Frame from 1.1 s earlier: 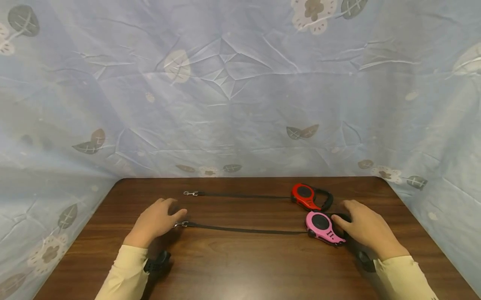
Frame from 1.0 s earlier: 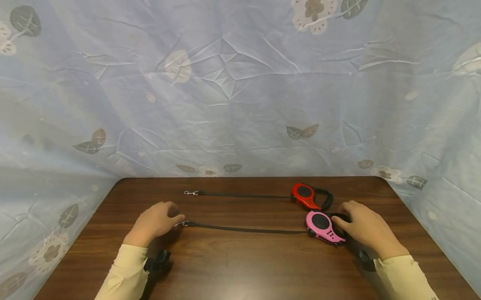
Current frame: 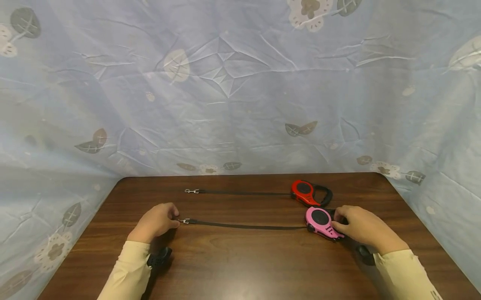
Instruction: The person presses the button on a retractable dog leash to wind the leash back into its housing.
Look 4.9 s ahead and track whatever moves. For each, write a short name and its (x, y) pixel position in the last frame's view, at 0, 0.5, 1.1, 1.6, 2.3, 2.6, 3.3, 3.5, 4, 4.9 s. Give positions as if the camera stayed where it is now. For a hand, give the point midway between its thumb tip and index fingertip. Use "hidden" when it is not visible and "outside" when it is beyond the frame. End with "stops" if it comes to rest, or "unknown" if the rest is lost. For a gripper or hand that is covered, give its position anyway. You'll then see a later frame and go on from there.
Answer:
left hand: (178, 220) (178, 220) (178, 220) (178, 221) (178, 221) (178, 221) (180, 201) (178, 198) (174, 192) (175, 192)
right hand: (331, 225) (328, 230) (327, 234) (326, 232) (326, 234) (326, 234) (328, 234) stops

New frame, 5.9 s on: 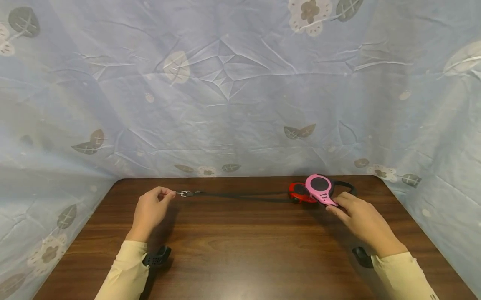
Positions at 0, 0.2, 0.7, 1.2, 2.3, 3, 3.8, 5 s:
pink retractable dog leash: (322, 187) (321, 185) (320, 179) (320, 179) (329, 170) (332, 171) (338, 170) (343, 171)
left hand: (174, 193) (174, 192) (172, 189) (171, 183) (166, 177) stops
right hand: (328, 209) (328, 204) (326, 197) (326, 197) (331, 189) (335, 189) (338, 188) (338, 192)

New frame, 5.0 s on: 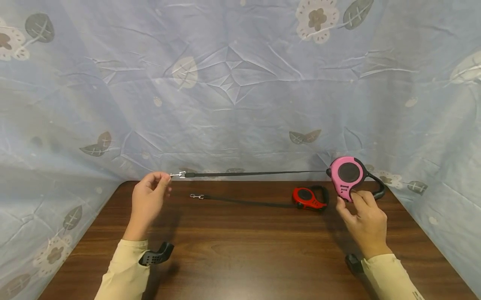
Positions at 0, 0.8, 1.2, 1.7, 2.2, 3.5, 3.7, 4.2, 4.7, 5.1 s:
pink retractable dog leash: (349, 176) (342, 177) (347, 177) (349, 172) (345, 177) (336, 179) (334, 180) (332, 179) (325, 182) (325, 183)
left hand: (170, 177) (170, 176) (174, 177) (172, 177) (172, 177) (179, 179) (181, 180) (183, 182) (184, 183) (190, 185)
right hand: (344, 197) (342, 199) (347, 200) (347, 195) (345, 200) (338, 199) (335, 199) (334, 199) (328, 200) (328, 203)

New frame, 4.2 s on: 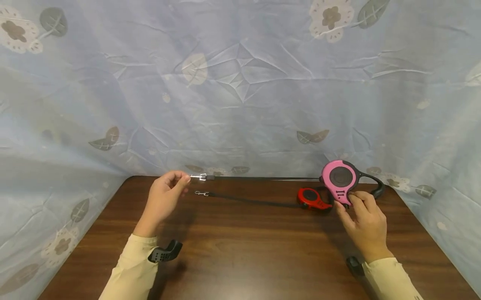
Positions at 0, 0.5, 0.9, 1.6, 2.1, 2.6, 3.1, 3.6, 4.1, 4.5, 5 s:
pink retractable dog leash: (340, 180) (333, 183) (333, 184) (331, 185) (326, 187) (322, 188) (319, 190) (319, 188) (316, 185) (315, 179) (307, 186)
left hand: (190, 179) (191, 180) (197, 182) (204, 184) (208, 185) (210, 187) (214, 189) (214, 188) (211, 186) (211, 186) (215, 190)
right hand: (342, 200) (336, 201) (335, 204) (333, 205) (328, 206) (325, 207) (323, 208) (323, 205) (319, 201) (317, 198) (311, 205)

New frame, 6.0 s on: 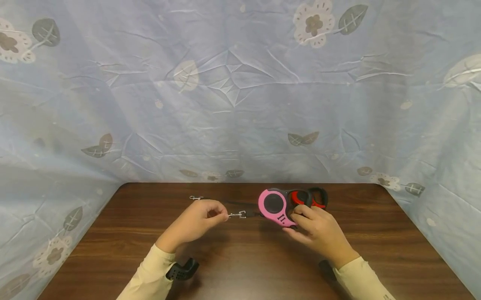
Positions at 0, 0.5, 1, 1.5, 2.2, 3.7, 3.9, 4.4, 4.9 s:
pink retractable dog leash: (275, 207) (272, 210) (269, 225) (268, 233) (268, 239) stops
left hand: (228, 217) (230, 222) (231, 237) (231, 240) (228, 237) (201, 198) (199, 197) (199, 199) (201, 211)
right hand: (286, 223) (283, 226) (281, 238) (281, 248) (280, 261) (279, 264) (279, 261) (277, 257) (277, 256)

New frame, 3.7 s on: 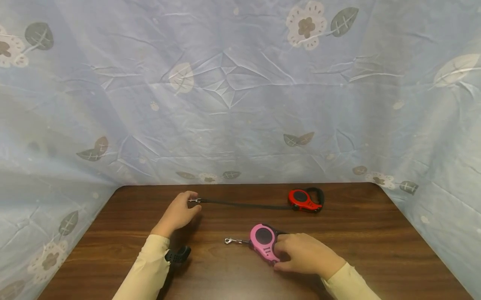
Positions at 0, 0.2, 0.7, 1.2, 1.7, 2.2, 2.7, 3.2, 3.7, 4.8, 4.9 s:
left hand: (198, 199) (196, 198) (197, 201) (198, 213) (202, 203) (208, 193) (209, 190) (207, 192) (213, 195) (206, 212) (204, 216)
right hand: (277, 264) (277, 261) (274, 257) (274, 256) (275, 256) (275, 253) (295, 213) (306, 203) (310, 207) (309, 220) (310, 220)

